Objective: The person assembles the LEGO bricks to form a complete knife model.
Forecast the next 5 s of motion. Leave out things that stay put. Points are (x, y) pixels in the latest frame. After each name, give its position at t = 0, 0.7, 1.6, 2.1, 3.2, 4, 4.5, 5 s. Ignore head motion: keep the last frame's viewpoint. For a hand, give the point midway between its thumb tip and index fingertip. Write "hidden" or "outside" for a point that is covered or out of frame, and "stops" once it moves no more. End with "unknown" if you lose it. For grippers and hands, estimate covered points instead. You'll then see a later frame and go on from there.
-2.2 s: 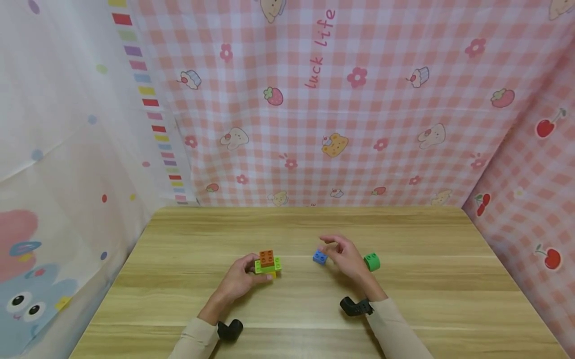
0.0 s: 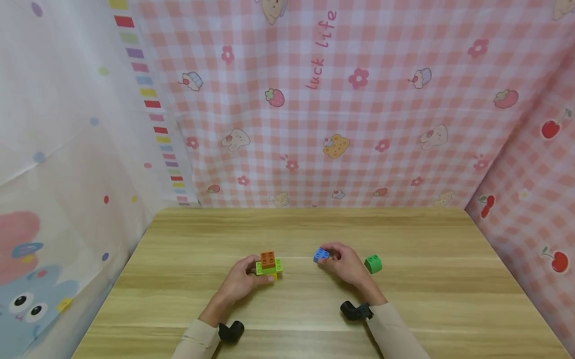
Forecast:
blue square LEGO brick: (322, 256) (308, 246) (275, 247) (268, 252) stops
right hand: (317, 250) (304, 243) (273, 243) (267, 247) (264, 250) stops

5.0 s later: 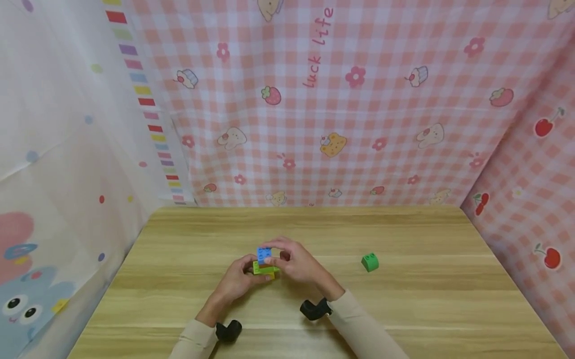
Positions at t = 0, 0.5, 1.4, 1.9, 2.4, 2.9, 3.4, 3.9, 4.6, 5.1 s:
green curved LEGO brick: (370, 262) (370, 262) (370, 262) (371, 262) (371, 261) (370, 260) (368, 261) (349, 255) (320, 243) (297, 236)
right hand: (262, 251) (269, 248) (358, 237) (367, 249) (365, 253) (363, 254) (362, 253) (345, 249) (317, 239) (295, 232)

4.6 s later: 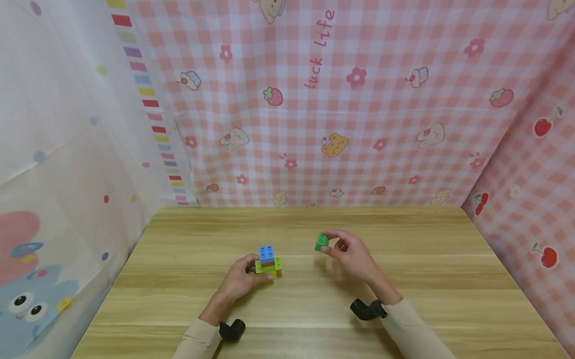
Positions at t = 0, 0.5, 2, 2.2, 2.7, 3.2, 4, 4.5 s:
green curved LEGO brick: (322, 242) (299, 235) (266, 247) stops
right hand: (318, 238) (297, 232) (263, 243) stops

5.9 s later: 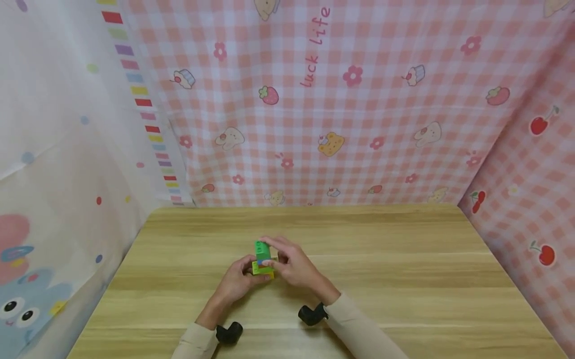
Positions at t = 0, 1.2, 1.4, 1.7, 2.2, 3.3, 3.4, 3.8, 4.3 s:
yellow, lime and orange LEGO handle assembly: (263, 268) (278, 263) (283, 262) (291, 266) (301, 266) (309, 265) stops
blue square LEGO brick: (263, 261) (281, 245) (286, 242) (293, 244) (302, 244) (307, 244) (307, 244) (309, 246) (309, 248)
green curved LEGO brick: (262, 250) (282, 232) (287, 231) (293, 233) (302, 234) (307, 235) (307, 235) (309, 238) (309, 240)
left hand: (268, 265) (275, 255) (279, 254) (288, 256) (299, 257) (306, 256) stops
right hand: (260, 248) (281, 234) (286, 233) (292, 235) (303, 237) (308, 238) stops

